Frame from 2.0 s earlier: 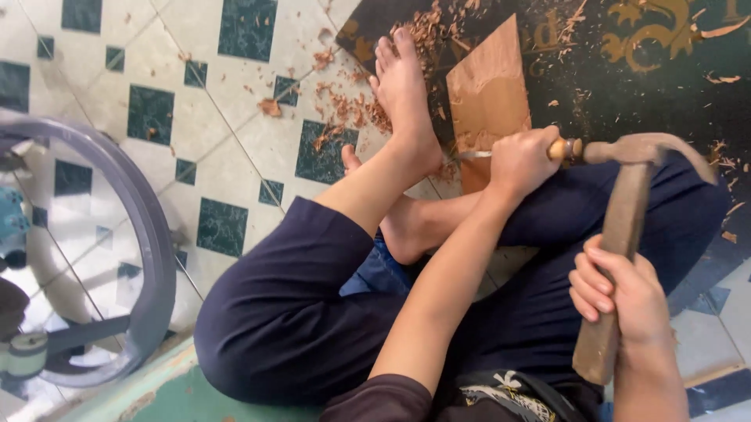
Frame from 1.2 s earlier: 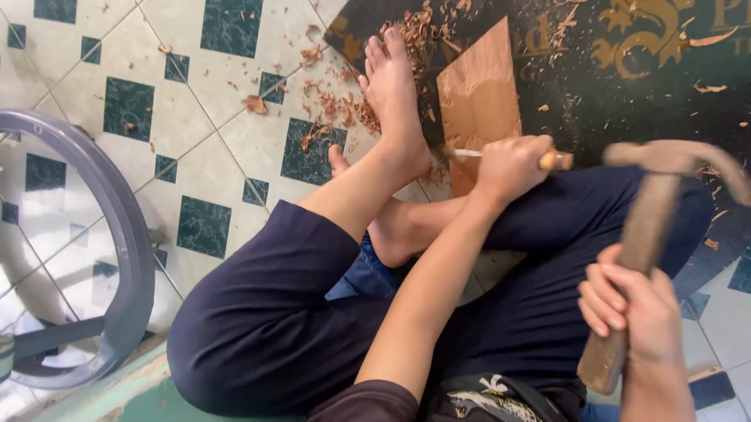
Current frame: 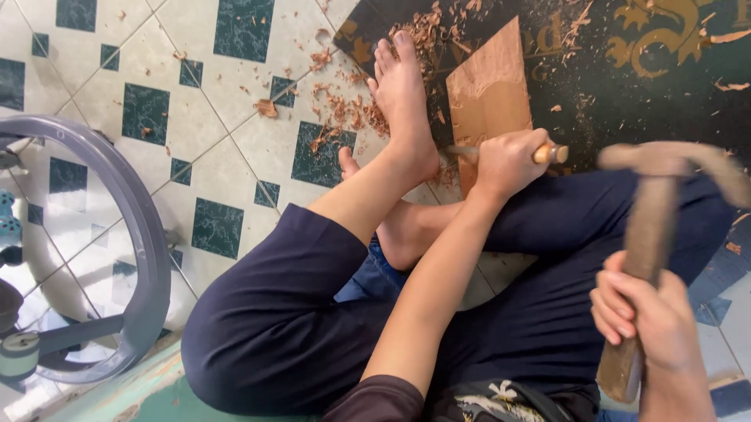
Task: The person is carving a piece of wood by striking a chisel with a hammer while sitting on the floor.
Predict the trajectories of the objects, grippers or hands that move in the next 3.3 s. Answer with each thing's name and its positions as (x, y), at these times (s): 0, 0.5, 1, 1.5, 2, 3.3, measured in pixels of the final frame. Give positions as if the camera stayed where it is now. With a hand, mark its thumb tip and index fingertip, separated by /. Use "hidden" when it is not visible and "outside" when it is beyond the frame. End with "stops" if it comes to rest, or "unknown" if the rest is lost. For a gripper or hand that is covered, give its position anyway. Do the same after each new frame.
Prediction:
claw hammer with wooden handle: (648, 234) (716, 214) outside outside (709, 328) outside
chisel with wooden handle: (510, 152) (517, 145) (426, 66) (435, 84) (476, 102) (462, 116)
reddish-brown wood block: (489, 103) (489, 103) (491, 117) (521, 120) (539, 128) (537, 133)
left hand: (546, 144)/(540, 149) (564, 136)/(550, 141) (483, 64)/(451, 55) (490, 68)/(456, 70) (499, 141)/(524, 92) (484, 147)/(506, 114)
right hand: (613, 275)/(605, 272) (672, 249)/(669, 239) (743, 229)/(726, 235) outside/(737, 249) outside outside/(749, 274)

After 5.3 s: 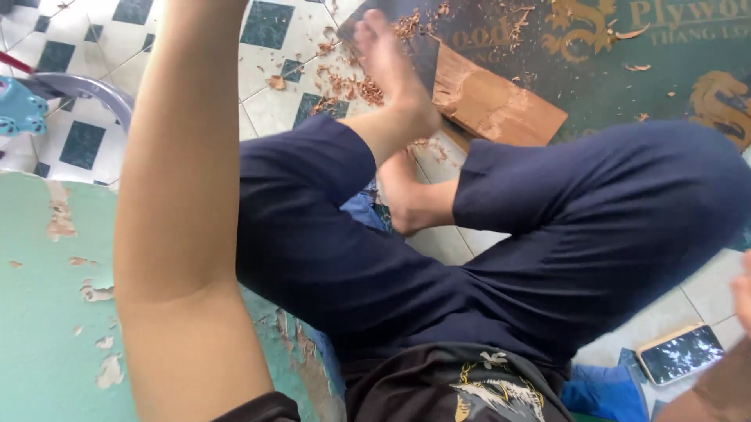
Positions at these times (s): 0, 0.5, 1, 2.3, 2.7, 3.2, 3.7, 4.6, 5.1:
claw hammer with wooden handle: hidden hidden (670, 246) (674, 83) (665, 97) (691, 59) (633, 50) (639, 47) (624, 81)
chisel with wooden handle: hidden hidden (415, 75) (440, 47) outside (477, 108) (479, 117) (451, 16) (515, 116)
reddish-brown wood block: (495, 103) (495, 103) (495, 103) (495, 103) (495, 103) (513, 111) (511, 117) (497, 103) (497, 103)

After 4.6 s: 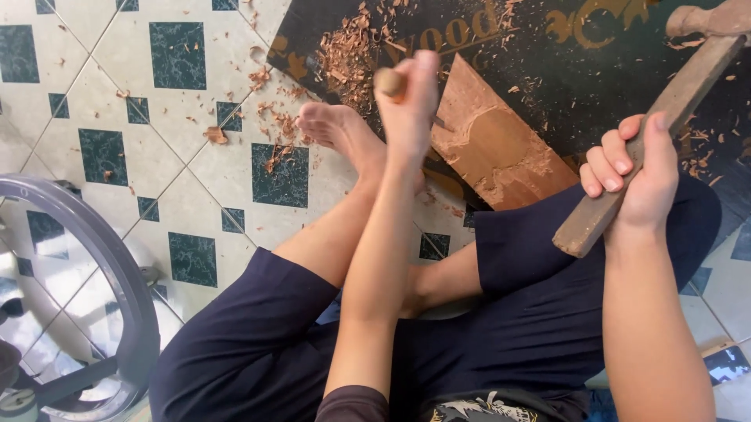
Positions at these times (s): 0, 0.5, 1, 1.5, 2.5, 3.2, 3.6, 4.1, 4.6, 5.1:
claw hammer with wooden handle: (675, 105) (651, 162) (681, 263) (682, 245) (590, 242) (659, 268) (617, 248) (661, 276) (644, 253) (600, 227)
chisel with wooden handle: (401, 88) (510, 159) (479, 138) (502, 153) (488, 154) (481, 139) (499, 152) (523, 137) (520, 134) (510, 129)
reddish-brown wood block: (499, 141) (499, 141) (499, 141) (499, 141) (499, 141) (489, 146) (474, 136) (468, 145) stops
left hand: (427, 63)/(428, 101) (546, 179)/(539, 169) (509, 152)/(512, 143) (527, 166)/(525, 163) (518, 169)/(516, 163) (515, 139)/(514, 130) (529, 152)/(537, 142) (546, 157)/(547, 153) (544, 150)/(542, 147) (536, 144)/(536, 140)
right hand: (666, 118)/(632, 136) (683, 137)/(644, 146) (707, 248)/(675, 248) (650, 269)/(632, 270) (564, 268)/(559, 273) (613, 282)/(609, 289) (579, 274)/(570, 272) (631, 280)/(621, 287) (584, 264)/(582, 267) (556, 256)/(552, 250)

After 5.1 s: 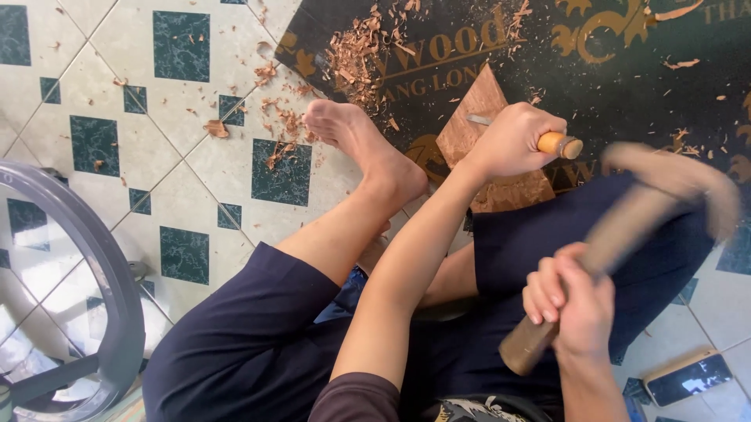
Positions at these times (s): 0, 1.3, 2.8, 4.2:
claw hammer with wooden handle: (613, 237) (587, 235) (617, 245) (570, 226)
chisel with wooden handle: (524, 134) (513, 140) (501, 148) (487, 142)
left hand: (549, 150)/(550, 147) (535, 154)/(534, 151) (525, 157)/(523, 154) (510, 155)/(507, 153)
right hand: (566, 263)/(562, 257) (568, 265)/(566, 270) (563, 261)/(564, 270) (555, 251)/(553, 253)

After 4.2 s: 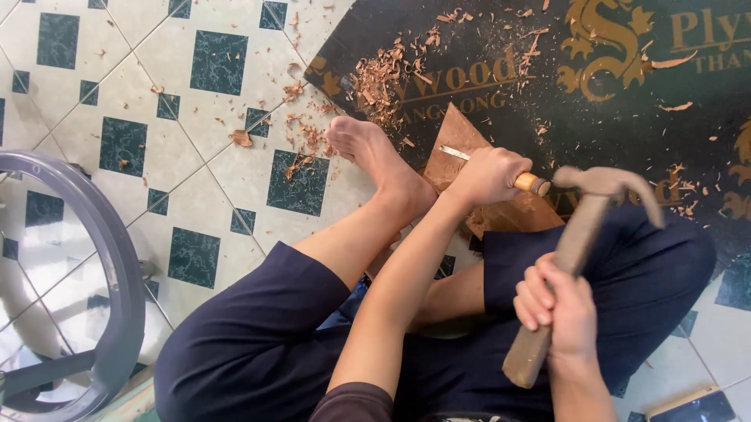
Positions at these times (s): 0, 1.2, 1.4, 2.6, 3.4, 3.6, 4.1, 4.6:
claw hammer with wooden handle: (573, 246) (644, 262) (658, 276) (568, 247) (651, 260) (579, 245) (646, 243) (610, 242)
chisel with wooden handle: (496, 169) (496, 164) (487, 158) (495, 158) (495, 157) (499, 156) (490, 154) (491, 156)
left hand: (516, 182)/(514, 180) (516, 180)/(515, 177) (507, 172)/(509, 168) (514, 172)/(514, 169) (519, 168)/(514, 168) (519, 166)/(515, 166) (516, 166)/(511, 166) (511, 167)/(508, 166)
right hand: (558, 269)/(556, 271) (596, 278)/(594, 285) (604, 289)/(604, 293) (550, 272)/(552, 276) (602, 273)/(606, 271) (563, 267)/(563, 272) (604, 268)/(605, 276) (569, 266)/(571, 269)

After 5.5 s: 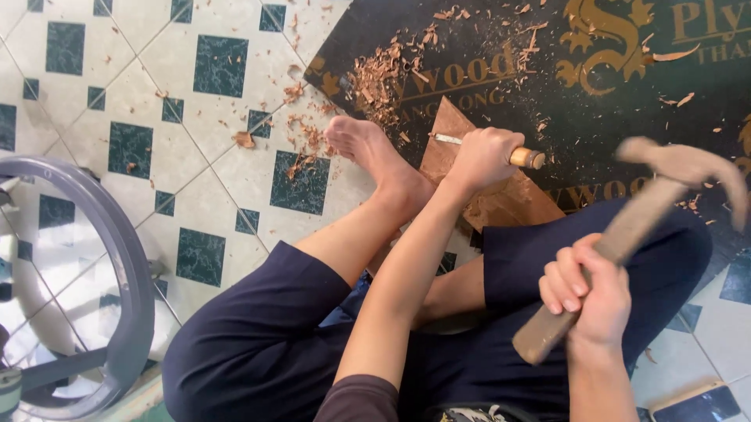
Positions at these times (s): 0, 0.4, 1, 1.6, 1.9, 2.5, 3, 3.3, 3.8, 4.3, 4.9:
claw hammer with wooden handle: (624, 234) (609, 237) (590, 243) (600, 241) (655, 250) (704, 249) (671, 225) (666, 226) (666, 242) (660, 244) (662, 235)
chisel with wooden handle: (489, 149) (491, 149) (491, 155) (485, 153) (478, 143) (442, 127) (453, 143) (502, 166) (513, 172) (517, 180) (510, 175)
left hand: (512, 157)/(508, 157) (513, 159)/(509, 160) (510, 163)/(510, 161) (503, 165)/(502, 165) (500, 154)/(498, 152) (469, 115)/(452, 98) (486, 136)/(470, 117) (548, 157)/(524, 165) (542, 186)/(543, 177) (541, 194)/(543, 187) (547, 186)/(542, 180)
right hand: (582, 252)/(580, 252) (563, 250)/(563, 251) (549, 255)/(547, 255) (561, 254)/(561, 251) (610, 256)/(608, 257) (681, 255)/(660, 262) (635, 247)/(626, 254) (646, 242)/(626, 248) (640, 247)/(634, 253) (632, 242)/(631, 252) (631, 242)/(631, 251)

